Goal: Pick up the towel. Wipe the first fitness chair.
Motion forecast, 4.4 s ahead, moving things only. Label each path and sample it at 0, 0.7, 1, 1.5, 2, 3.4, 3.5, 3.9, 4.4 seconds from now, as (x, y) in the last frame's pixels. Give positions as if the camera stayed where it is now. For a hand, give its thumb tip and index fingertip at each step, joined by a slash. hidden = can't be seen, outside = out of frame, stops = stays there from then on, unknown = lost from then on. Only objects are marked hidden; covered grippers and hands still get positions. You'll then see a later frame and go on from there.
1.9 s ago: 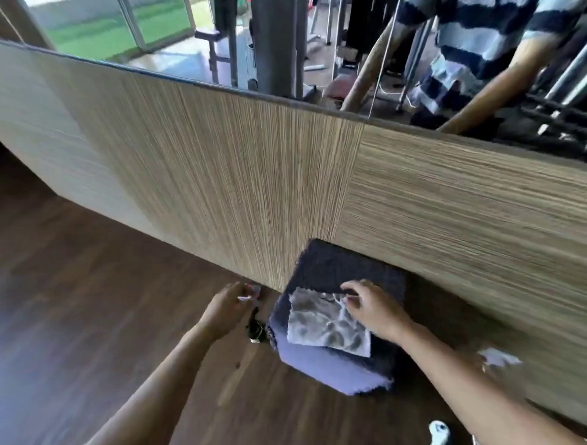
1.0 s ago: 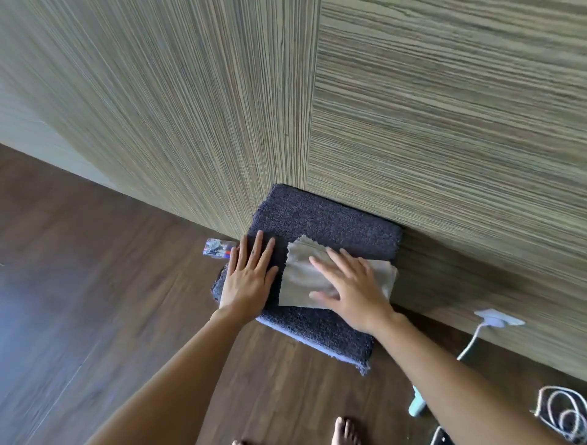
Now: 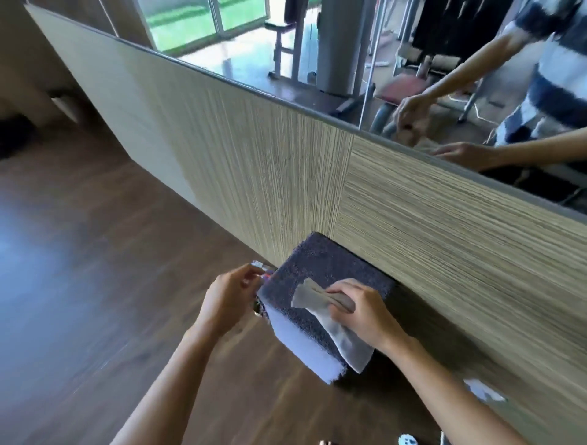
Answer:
small light grey towel: (336, 317) outside outside outside outside outside outside outside outside
left hand: (260, 281)/(266, 278) outside outside outside outside outside outside outside outside
right hand: (329, 309)/(327, 293) outside outside outside outside outside outside outside outside

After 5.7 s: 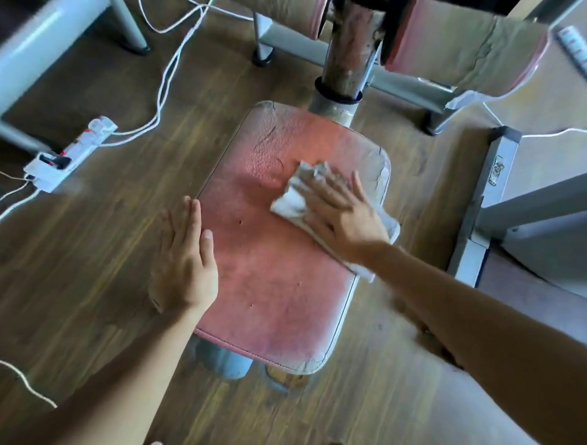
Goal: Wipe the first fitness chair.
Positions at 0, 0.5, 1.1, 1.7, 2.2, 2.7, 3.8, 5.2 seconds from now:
small light grey towel: (332, 214) (334, 206) (269, 332) (213, 357) (240, 362) (233, 358) (279, 375) (256, 365)
left hand: (203, 231)/(191, 203) (205, 232)/(195, 202) (186, 263)/(204, 218) (189, 249)/(212, 217) (188, 253)/(216, 218) (187, 252)/(212, 220) (201, 264)/(222, 256) (192, 290)/(210, 262)
right hand: (308, 213)/(301, 181) (304, 199)/(309, 167) (233, 316)/(251, 278) (189, 338)/(195, 320) (221, 350)/(236, 332) (210, 337)/(216, 321) (266, 369)/(268, 345) (225, 359)/(232, 320)

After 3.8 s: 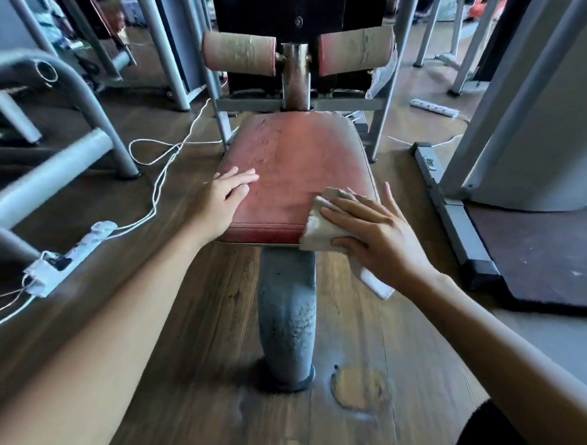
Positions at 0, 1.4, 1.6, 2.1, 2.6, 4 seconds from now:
small light grey towel: (347, 235) (322, 234) (327, 226) (329, 184) (356, 212) (371, 199)
left hand: (242, 186)/(257, 177) (242, 194)/(250, 179) (243, 196)/(249, 182) (257, 178)/(262, 170) (290, 190)/(281, 171) (304, 182)/(286, 168)
right hand: (333, 236)/(325, 203) (292, 229)/(285, 199) (299, 198)/(295, 172) (300, 163)/(308, 141) (335, 183)/(320, 165) (384, 167)/(371, 176)

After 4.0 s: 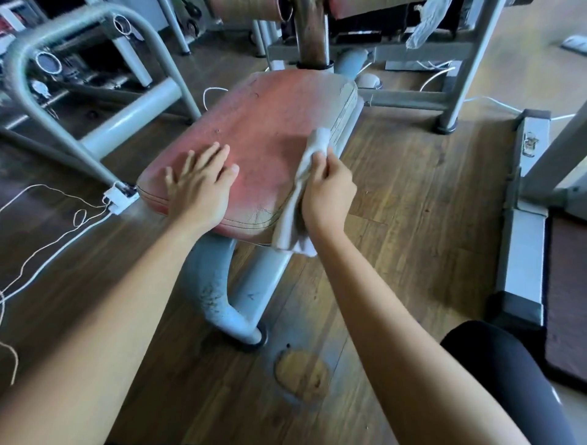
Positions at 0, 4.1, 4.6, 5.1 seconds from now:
small light grey towel: (304, 195) (337, 145) (340, 134) (336, 94)
right hand: (326, 158)/(313, 167) (342, 107)/(343, 112) (343, 98)/(343, 98) (313, 69)/(311, 78)

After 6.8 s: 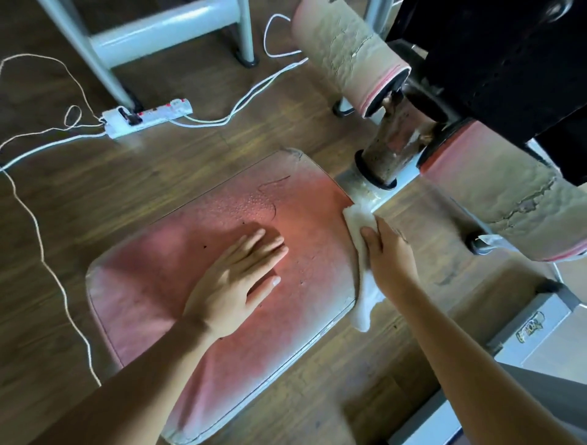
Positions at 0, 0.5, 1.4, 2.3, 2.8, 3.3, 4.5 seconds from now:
small light grey towel: (366, 263) (359, 255) (331, 187) (331, 190) (327, 186) (331, 195) (254, 245)
right hand: (369, 229)/(368, 221) (356, 225)/(370, 207) (323, 171)/(322, 170) (318, 167)/(320, 172) (312, 161)/(313, 167) (318, 187)/(322, 164) (194, 243)/(188, 214)

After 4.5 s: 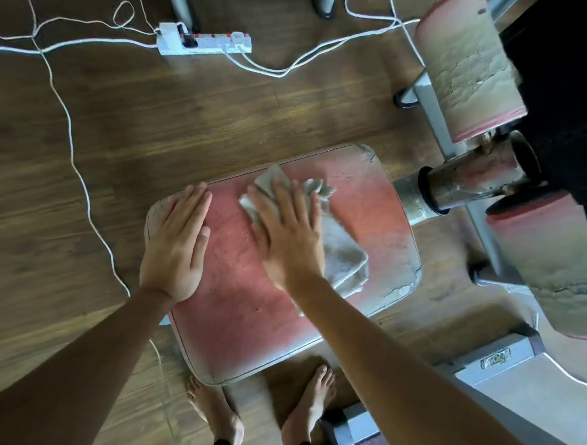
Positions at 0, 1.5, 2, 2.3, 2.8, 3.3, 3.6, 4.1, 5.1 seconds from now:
small light grey towel: (310, 235) (370, 237) (377, 210) (379, 206) (340, 263) (341, 270) (296, 294) (225, 297) (223, 278)
left hand: (201, 223)/(203, 192) (220, 207)/(220, 182) unknown
right hand: (256, 216)/(255, 186) (329, 229)/(314, 205) (341, 182)/(347, 160) (342, 185)/(355, 168) (327, 229)/(347, 214) (329, 230)/(356, 216) (296, 252)/(322, 245) (237, 262)/(269, 257) (227, 317)/(248, 307)

